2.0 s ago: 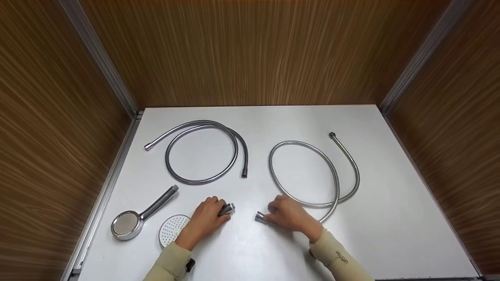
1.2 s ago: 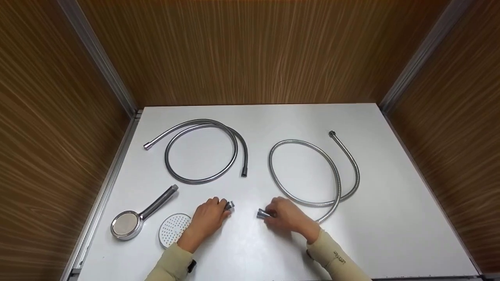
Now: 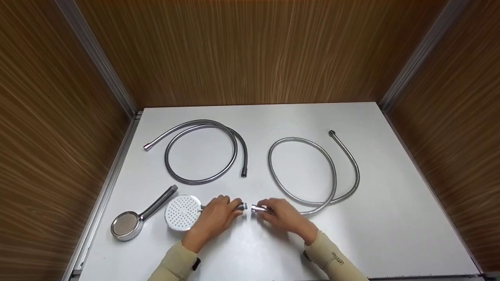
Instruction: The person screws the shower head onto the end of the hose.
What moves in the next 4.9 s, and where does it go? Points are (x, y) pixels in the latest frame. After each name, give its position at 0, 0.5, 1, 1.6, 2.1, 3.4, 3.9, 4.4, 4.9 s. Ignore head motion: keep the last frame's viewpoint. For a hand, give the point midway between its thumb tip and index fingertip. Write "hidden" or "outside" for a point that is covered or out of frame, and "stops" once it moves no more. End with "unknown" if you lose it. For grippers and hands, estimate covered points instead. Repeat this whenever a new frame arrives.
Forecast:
white-faced chrome shower head: (187, 212) (191, 208) (192, 206) stops

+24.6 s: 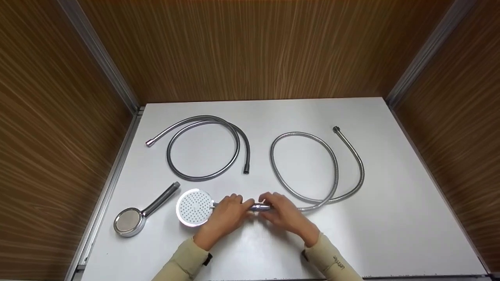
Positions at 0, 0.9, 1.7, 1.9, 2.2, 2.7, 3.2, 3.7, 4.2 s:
white-faced chrome shower head: (198, 207) (199, 206) (199, 208) (200, 209) (201, 210) (203, 214) (204, 218) stops
right hand: (264, 205) (263, 206) (261, 208) (261, 209) (262, 210) (264, 212) (265, 215) (265, 216) (262, 213)

